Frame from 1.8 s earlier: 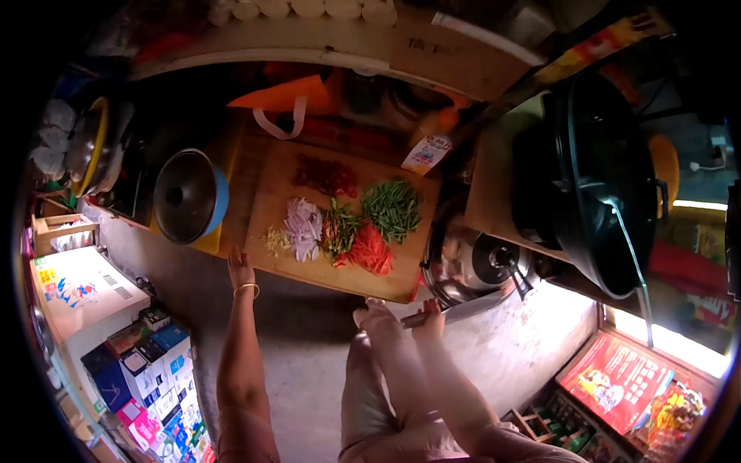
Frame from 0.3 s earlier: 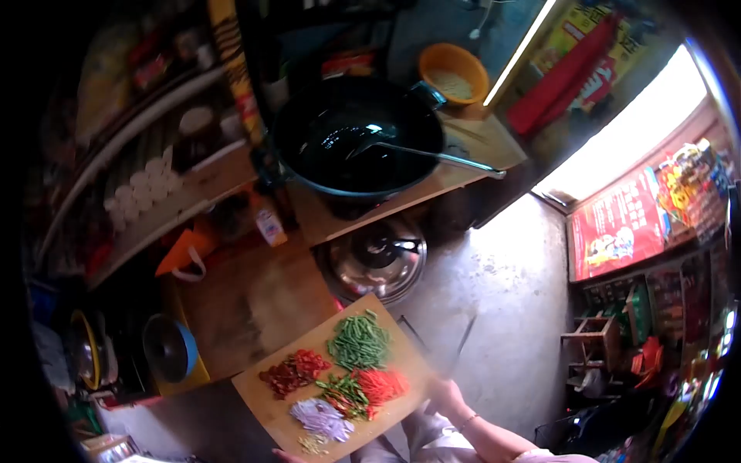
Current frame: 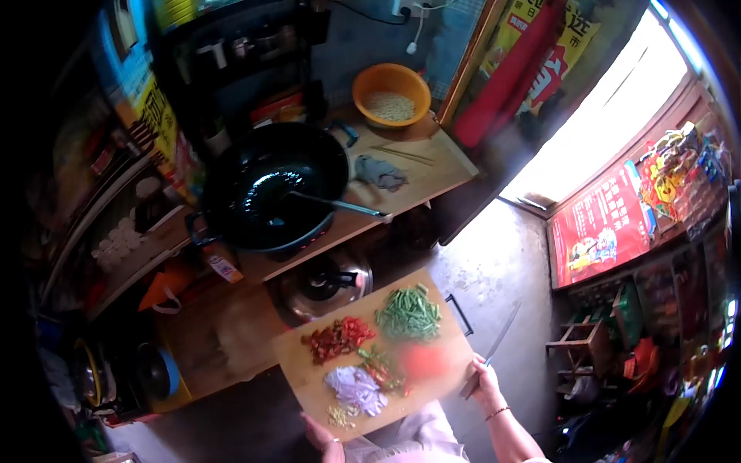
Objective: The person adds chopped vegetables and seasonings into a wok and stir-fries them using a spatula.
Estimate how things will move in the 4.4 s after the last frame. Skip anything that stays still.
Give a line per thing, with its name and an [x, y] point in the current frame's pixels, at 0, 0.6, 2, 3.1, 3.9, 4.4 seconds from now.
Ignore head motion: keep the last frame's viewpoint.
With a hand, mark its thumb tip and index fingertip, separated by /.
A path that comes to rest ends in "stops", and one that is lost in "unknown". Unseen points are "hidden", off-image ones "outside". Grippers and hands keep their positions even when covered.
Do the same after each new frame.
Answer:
wooden cutting board: [373, 357] [423, 244] [409, 179] stops
steel cleaver: [496, 343] [524, 243] [440, 162] [439, 230] [423, 226] [416, 221]
pile of chopped garlic: [340, 416] [392, 288] [398, 216] [403, 182] [405, 193] [398, 203]
pile of sliced green and red chili peppers: [381, 368] [428, 249] hidden [421, 171] stops
pile of cut green beans: [409, 315] [451, 210] [425, 147] stops
pile of shredded carrot: [421, 361] [464, 245] [447, 166] stops
left hand: [303, 413]/[312, 416] [360, 282]/[363, 295] [362, 233]/[366, 238] [389, 229]/[395, 230] [398, 191]/[396, 184] [390, 193]/[391, 189]
right hand: [475, 360]/[468, 353] [507, 251]/[499, 246] [468, 173]/[468, 177] [455, 247]/[452, 253] [426, 245]/[423, 253] [421, 240]/[420, 246]

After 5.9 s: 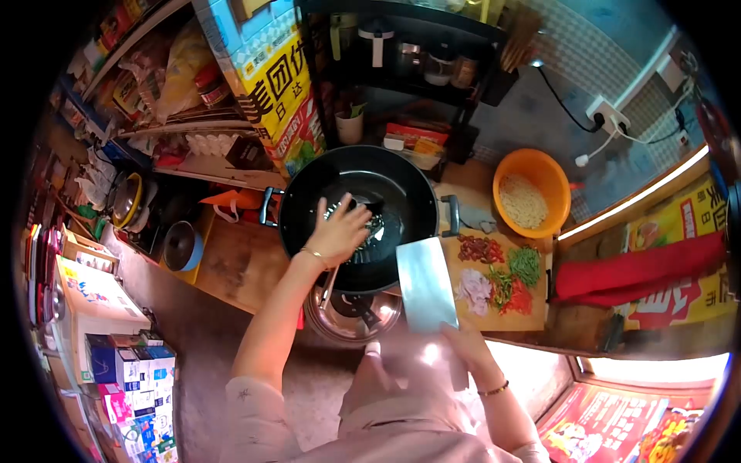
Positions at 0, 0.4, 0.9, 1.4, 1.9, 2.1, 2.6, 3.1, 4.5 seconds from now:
steel cleaver: [427, 287] [513, 327] [521, 339] [517, 344] [519, 349] [520, 350] [525, 354] [532, 353] [500, 345]
left hand: [362, 234]/[367, 215] [314, 333]/[326, 332] [376, 346]/[385, 354] [370, 351]/[376, 360] [385, 350]/[391, 360] [384, 353]/[389, 363] [388, 359]/[392, 367] [393, 358]/[397, 367] [493, 290]/[495, 281]
right hand: [439, 325]/[442, 326] [510, 356]/[508, 360] [519, 359]/[517, 366] [515, 361]/[514, 367] [516, 367]/[515, 372] [519, 369]/[516, 374] [522, 371]/[520, 375] [527, 374]/[524, 378] [490, 364]/[486, 367]

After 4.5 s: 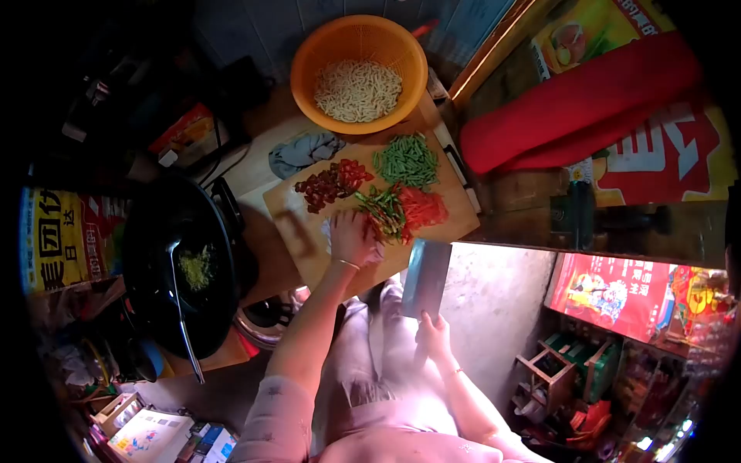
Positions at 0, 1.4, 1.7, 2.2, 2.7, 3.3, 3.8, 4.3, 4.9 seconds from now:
steel cleaver: [426, 281] [424, 274] [427, 277] [293, 292] [194, 343] [442, 229] [475, 197] [463, 155] [447, 145]
pile of sliced green and red chili peppers: [384, 213] [400, 215] [406, 199] [248, 190] [193, 267] stops
left hand: [370, 229]/[365, 216] [426, 231]/[415, 206] [430, 225]/[412, 196] [229, 240]/[188, 222] [205, 288]/[206, 262] [266, 278]/[256, 249] [415, 192]/[401, 171] [430, 197]/[425, 177] [415, 145]/[400, 131]
right hand: [424, 313]/[422, 318] [415, 292]/[416, 299] [419, 293]/[417, 302] [296, 325]/[307, 329] [208, 343]/[209, 346] [451, 270]/[450, 279] [480, 226]/[480, 234] [477, 183]/[480, 192] [464, 166]/[465, 171]

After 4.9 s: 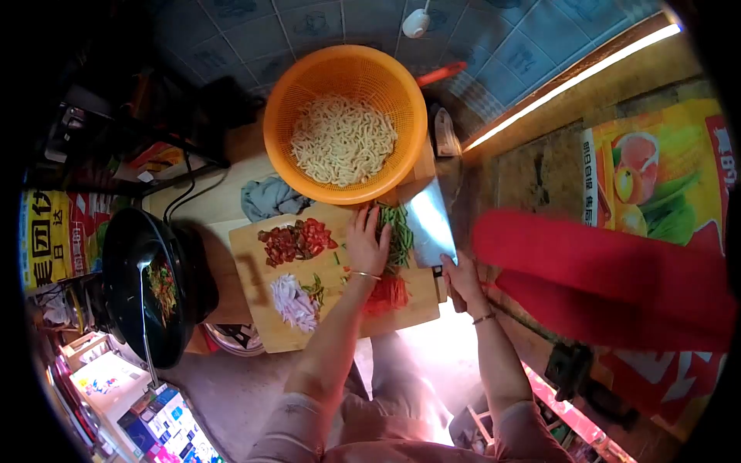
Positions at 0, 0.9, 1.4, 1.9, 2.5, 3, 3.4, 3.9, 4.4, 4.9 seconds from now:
steel cleaver: [431, 226] [412, 258] [231, 289] [143, 343] [404, 270] [464, 234] [452, 243] [434, 242] [443, 239] [404, 227]
pile of cut green beans: [395, 235] [403, 244] [235, 250] [144, 316] [163, 295] stops
left hand: [387, 226]/[375, 206] [420, 262]/[403, 236] [225, 298]/[191, 276] [137, 321]/[128, 291] [289, 320]/[282, 300] [387, 200]/[389, 179] [388, 199]/[386, 186] [350, 193]/[327, 194] [336, 194]/[317, 194] [367, 236]/[357, 214]
right hand: [442, 256]/[442, 260] [422, 305]/[423, 313] [277, 344]/[282, 352] [147, 348]/[150, 352] [420, 314]/[419, 318] [471, 267]/[473, 280] [464, 274]/[465, 279] [447, 275]/[447, 280] [455, 272]/[456, 279] [419, 252]/[425, 258]

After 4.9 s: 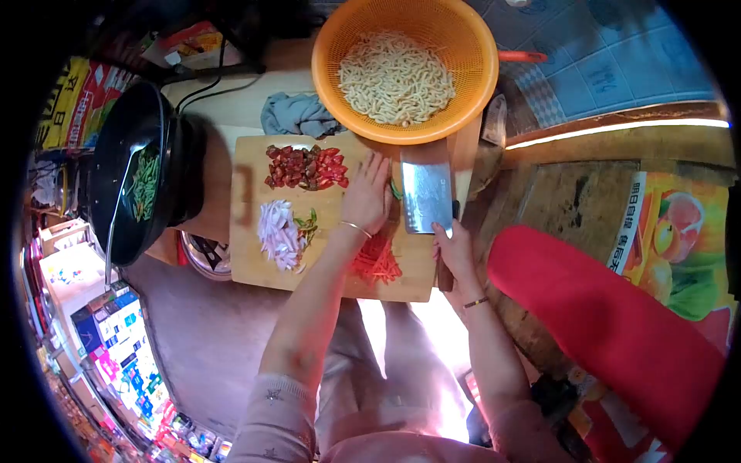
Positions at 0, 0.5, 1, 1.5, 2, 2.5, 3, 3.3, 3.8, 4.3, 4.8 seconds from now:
steel cleaver: [427, 192] [388, 214] [383, 239] [350, 254] hidden hidden [381, 302] [384, 265] [332, 249] [308, 259] [294, 264]
pile of shredded carrot: [376, 259] [376, 259] [382, 258] [382, 254] [246, 208] [181, 195] [149, 188] stops
left hand: [387, 187]/[385, 159] [353, 223]/[347, 195] [367, 245]/[349, 220] [346, 247]/[341, 224] [138, 241]/[127, 208] [135, 180]/[139, 164] [269, 276]/[270, 247] [333, 239]/[334, 208] [327, 249]/[332, 223] [320, 270]/[315, 238] [326, 289]/[319, 250]
right hand: [435, 225]/[437, 233] [425, 245]/[428, 243] [415, 272]/[421, 265] [383, 296]/[390, 301] [220, 310]/[233, 308] [108, 270]/[111, 276] [413, 316]/[410, 320] [398, 290]/[400, 294] [361, 278]/[369, 285] [341, 290]/[353, 296] [342, 299]/[345, 297]

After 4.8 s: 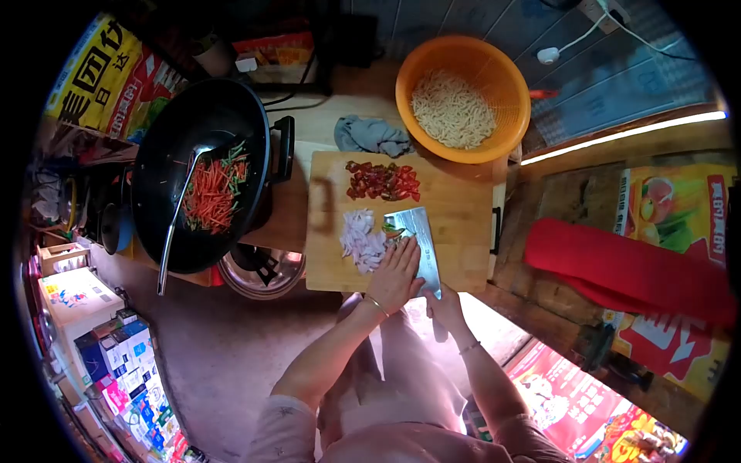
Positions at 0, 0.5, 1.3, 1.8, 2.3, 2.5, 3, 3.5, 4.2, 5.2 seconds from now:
steel cleaver: [417, 250] [226, 290] [467, 243] [275, 348] hidden hidden hidden hidden hidden hidden
long metal spatula: [175, 218] [175, 218] [182, 215] [228, 208] [230, 246] [218, 186] [229, 254] [202, 233] [203, 248] [208, 167]
left hand: [422, 279]/[416, 246] [347, 265]/[339, 206] [166, 286]/[173, 284] [209, 274]/[224, 272] [210, 374]/[212, 377] [207, 379]/[211, 376] [220, 374]/[224, 372] [216, 369]/[226, 373] [229, 373]/[230, 368] [220, 369]/[223, 366]
right hand: [424, 291]/[425, 289] [353, 273]/[357, 277] [457, 270]/[463, 269] [187, 246]/[196, 189] [233, 317]/[219, 287] [200, 249]/[189, 220] [218, 318]/[192, 288] [167, 305]/[165, 271] [165, 309]/[165, 275] [176, 222]/[168, 192]

